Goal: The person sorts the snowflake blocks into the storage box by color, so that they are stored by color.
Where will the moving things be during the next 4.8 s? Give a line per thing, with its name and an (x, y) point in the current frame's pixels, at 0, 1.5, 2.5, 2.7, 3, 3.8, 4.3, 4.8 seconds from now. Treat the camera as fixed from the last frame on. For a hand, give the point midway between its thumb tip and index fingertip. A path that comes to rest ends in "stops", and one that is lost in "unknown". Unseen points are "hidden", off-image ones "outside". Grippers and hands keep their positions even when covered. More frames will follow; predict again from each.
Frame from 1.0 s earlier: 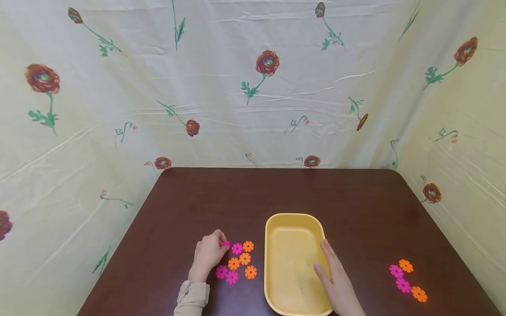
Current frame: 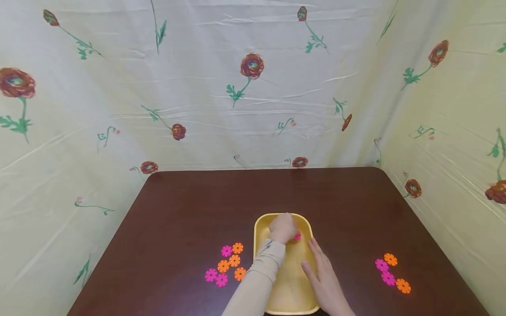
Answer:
pink snowflake block: (227, 251) (227, 251) (259, 223) (279, 224) hidden hidden (281, 237) (281, 237)
left hand: (288, 232) (219, 247) (252, 219) (269, 221) (278, 229) (274, 228) (250, 218) (206, 263)

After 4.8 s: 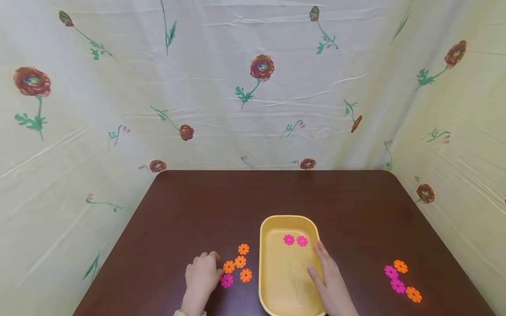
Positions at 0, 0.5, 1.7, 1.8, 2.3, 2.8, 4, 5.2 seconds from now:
pink snowflake block: (216, 276) (216, 276) (217, 269) (219, 265) (288, 235) (304, 255) stops
pink snowflake block: (227, 281) (227, 281) (227, 281) (227, 281) (227, 281) (227, 281) (227, 281) (235, 260)
left hand: (213, 264) (210, 272) (211, 270) (214, 266) (280, 236) (296, 249) (227, 260) (224, 260)

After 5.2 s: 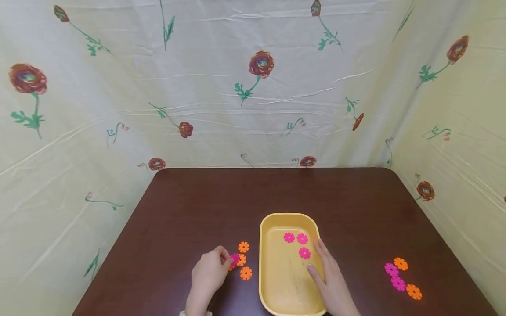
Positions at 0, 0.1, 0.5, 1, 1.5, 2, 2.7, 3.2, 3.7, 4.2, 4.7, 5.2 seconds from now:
pink snowflake block: (235, 259) (244, 252) (285, 241) (291, 252) stops
orange snowflake block: (244, 248) (244, 248) (244, 248) (244, 248) (244, 248) (244, 248) (244, 248) (244, 248) (248, 238) (287, 237) (306, 269) (307, 271)
left hand: (224, 259) (233, 251) (275, 235) (286, 240) (286, 241) (274, 223) (237, 246) (237, 246) (240, 234) (277, 234) (300, 259) (301, 259)

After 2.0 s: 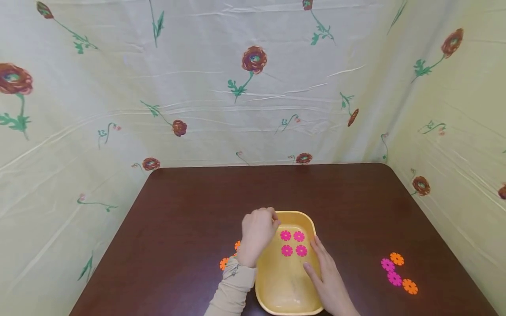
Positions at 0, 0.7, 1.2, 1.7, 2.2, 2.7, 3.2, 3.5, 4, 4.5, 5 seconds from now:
orange snowflake block: (238, 246) (238, 246) (240, 247) (243, 237) (282, 236) (302, 267) stops
left hand: (269, 221) (233, 245) (232, 245) (235, 233) (272, 232) (296, 257) (297, 257) (296, 255) (291, 243) (252, 225) (224, 256)

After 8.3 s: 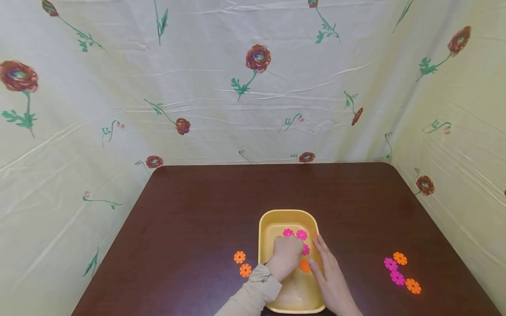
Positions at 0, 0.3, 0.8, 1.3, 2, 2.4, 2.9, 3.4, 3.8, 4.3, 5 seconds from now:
orange snowflake block: (240, 257) (240, 257) (240, 257) (240, 257) (240, 256) (242, 251) (262, 236) (301, 250) (309, 281) (308, 283) (307, 286)
left hand: (289, 252) (283, 236) (246, 231) (234, 254) (234, 255) (234, 246) (254, 229) (290, 245) (302, 272) unknown

